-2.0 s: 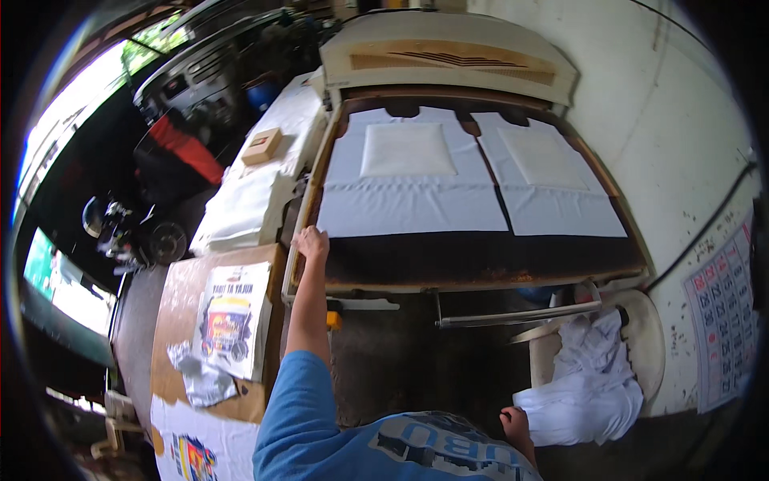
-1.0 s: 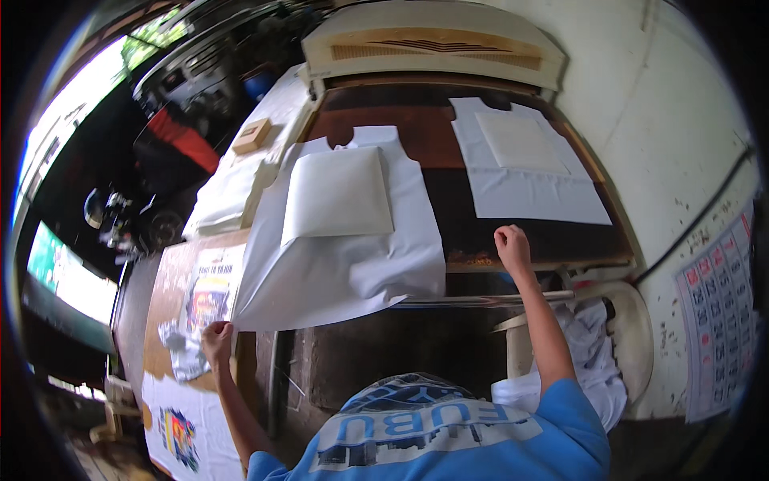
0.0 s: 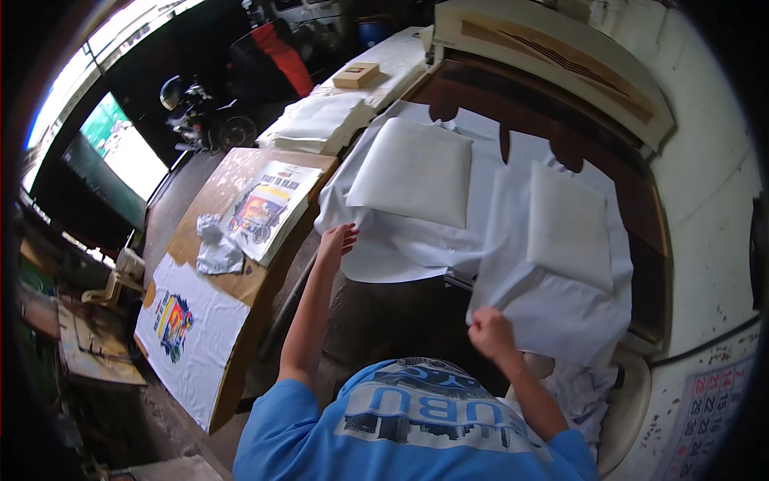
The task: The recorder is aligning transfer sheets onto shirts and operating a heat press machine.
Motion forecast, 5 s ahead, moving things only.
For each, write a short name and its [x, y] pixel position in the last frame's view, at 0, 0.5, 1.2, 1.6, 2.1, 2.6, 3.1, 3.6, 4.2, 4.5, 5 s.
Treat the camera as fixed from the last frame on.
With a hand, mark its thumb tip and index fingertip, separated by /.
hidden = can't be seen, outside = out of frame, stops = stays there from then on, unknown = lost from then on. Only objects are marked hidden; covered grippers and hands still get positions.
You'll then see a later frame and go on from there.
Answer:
white printed shirt panel: [559, 259] [564, 243] stops
white transfer sheet: [415, 171] [414, 168] [399, 206] [405, 209] [403, 213] [394, 221] [285, 193] [243, 171] [303, 73] [322, 115] [314, 118]
white transfer sheet: [570, 226] [558, 239] [558, 237] [513, 227] [407, 215] [397, 215] [283, 191] [243, 169] [302, 71] [321, 113] [314, 118]
left hand: [344, 225]/[351, 227] [343, 190]/[346, 193] [319, 241]/[326, 250] [337, 245]/[339, 249] [351, 256]/[356, 267] [347, 251]/[352, 259] [244, 221]/[255, 226] [239, 290]/[227, 290] [250, 297]/[223, 302] [252, 301]/[224, 306] unknown
right hand: [476, 322]/[479, 322] [528, 290]/[529, 283] [528, 288]/[528, 282] [481, 242]/[477, 238] [362, 273]/[362, 271] [419, 267]/[403, 265] [312, 182]/[315, 182] [249, 125]/[251, 126] [308, 78]/[312, 74] [321, 135]/[325, 138] [296, 144]/[293, 146]

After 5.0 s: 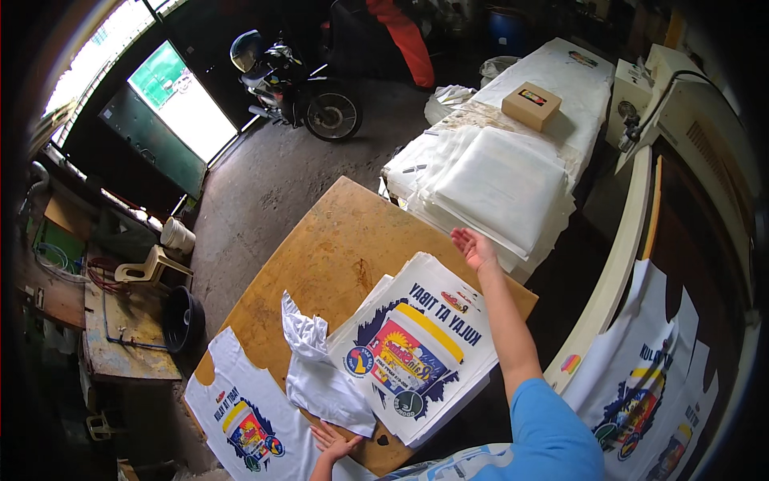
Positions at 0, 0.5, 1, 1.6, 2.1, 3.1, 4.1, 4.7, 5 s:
white printed shirt panel: [675, 445] [675, 445] [675, 445] [655, 451] [642, 477] [670, 405] [613, 412] [607, 450] [606, 453]
right hand: [470, 228]/[464, 229] [434, 422]/[428, 421] [503, 480]/[498, 479] outside outside unknown

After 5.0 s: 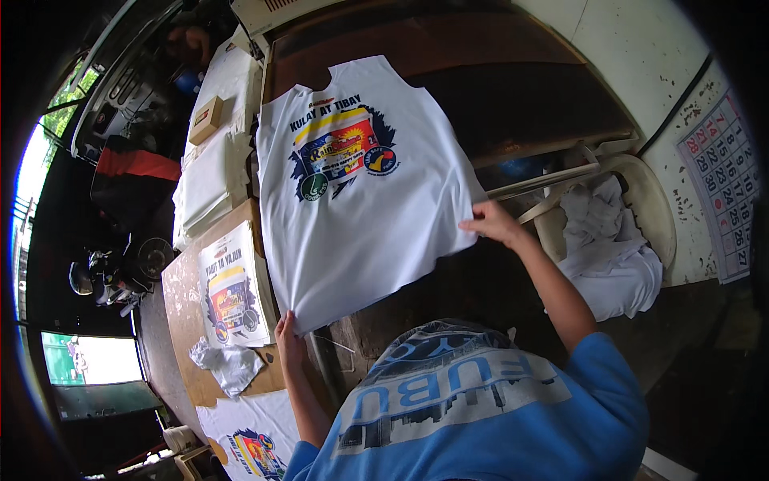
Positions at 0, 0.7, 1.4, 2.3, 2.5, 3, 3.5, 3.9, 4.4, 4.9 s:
white printed shirt panel: [358, 186] [354, 190] [393, 263] [346, 416] [318, 449] outside outside outside [255, 479] [270, 467]
left hand: [288, 313]/[295, 313] [290, 311]/[297, 311] [379, 384]/[382, 386] outside outside outside outside unknown
right hand: [464, 222]/[466, 221] [484, 224]/[482, 223] [524, 272]/[524, 270] [336, 253]/[315, 230] [239, 353]/[206, 329] [278, 468]/[254, 459] [165, 446]/[156, 438] [99, 429]/[92, 424] [236, 394]/[232, 397] [279, 381]/[277, 382]

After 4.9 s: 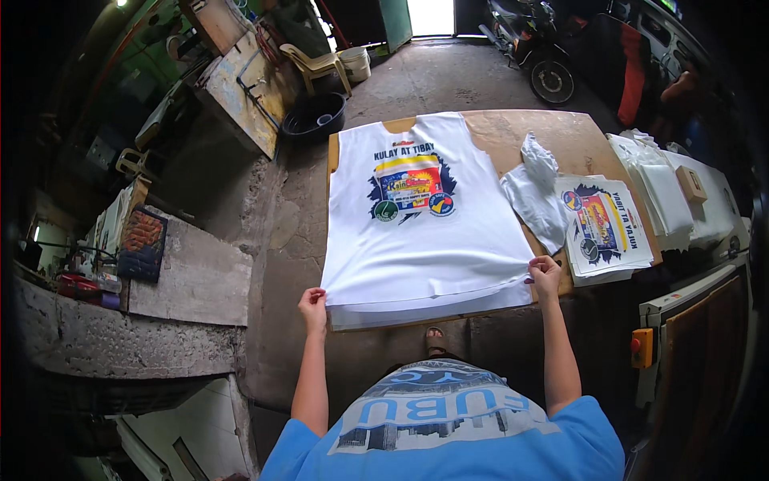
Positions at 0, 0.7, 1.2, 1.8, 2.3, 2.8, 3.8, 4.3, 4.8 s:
left hand: [326, 295]/[324, 291] [332, 311]/[331, 308] [343, 345]/[344, 341] [426, 394]/[431, 391] outside outside outside outside outside
right hand: [531, 266]/[531, 264] [532, 320]/[530, 315] [495, 438]/[495, 432] outside outside outside outside outside outside

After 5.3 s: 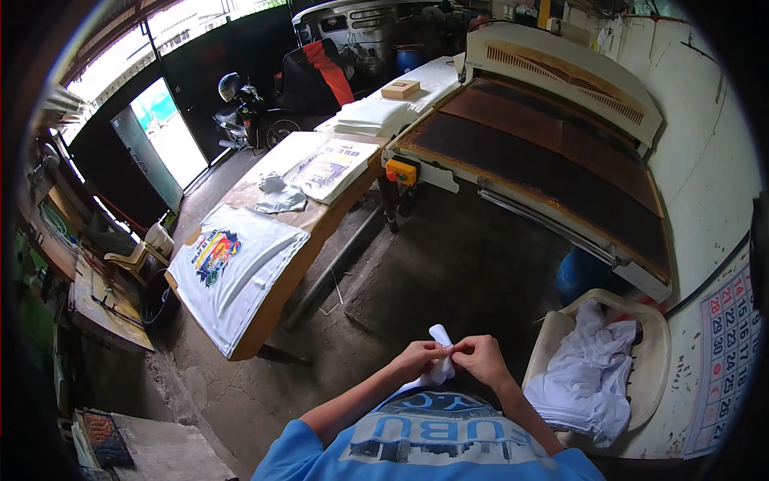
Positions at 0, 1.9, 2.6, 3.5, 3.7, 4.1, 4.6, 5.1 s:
plain white shirt panel: [439, 358] [441, 185] [503, 150] [503, 188] [501, 144] [494, 94] [492, 88] [513, 95]
plain white shirt panel: [442, 358] [619, 214] stops
left hand: [450, 346]/[447, 353] [439, 141]/[437, 134] [469, 92]/[469, 81] [450, 116]/[455, 122] [430, 63]/[436, 68] [404, 19]/[411, 18] [402, 13]/[406, 7] [446, 37]/[447, 31]
right hand: [454, 351]/[454, 350] [522, 196]/[516, 173] [562, 120]/[546, 119] [579, 186]/[563, 172] [609, 153]/[594, 142] [613, 77]/[607, 72] [613, 59]/[611, 60] [583, 60]/[582, 61]

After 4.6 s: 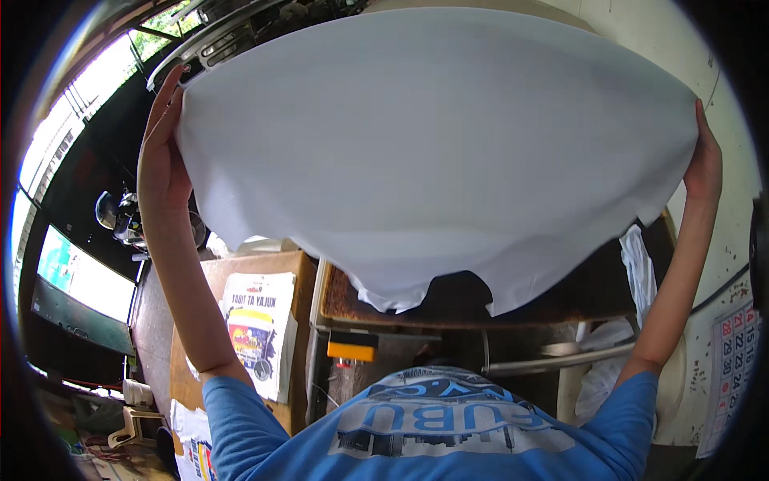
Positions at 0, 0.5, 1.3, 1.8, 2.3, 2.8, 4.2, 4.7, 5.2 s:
plain white shirt panel: [439, 150] [449, 112] [452, 167] [447, 179] [452, 184] [446, 181] stops
plain white shirt panel: [639, 271] [639, 271] [639, 271] [639, 271] [639, 271] [639, 271] [655, 308] [685, 294] [664, 270]
left hand: [177, 99]/[187, 69] [312, 62]/[310, 48] [364, 185]/[362, 172] [349, 225]/[354, 220] [347, 243]/[346, 236] [393, 263]/[397, 253] [649, 274]/[647, 277] [663, 252]/[659, 247] [612, 188]/[606, 180]
right hand: [696, 105]/[680, 92] [581, 47]/[573, 45] [543, 182]/[545, 188] [555, 229]/[560, 239] [565, 240]/[569, 244] [610, 347]/[612, 345] [683, 316]/[680, 312] [730, 309]/[726, 291] [751, 270]/[743, 255]

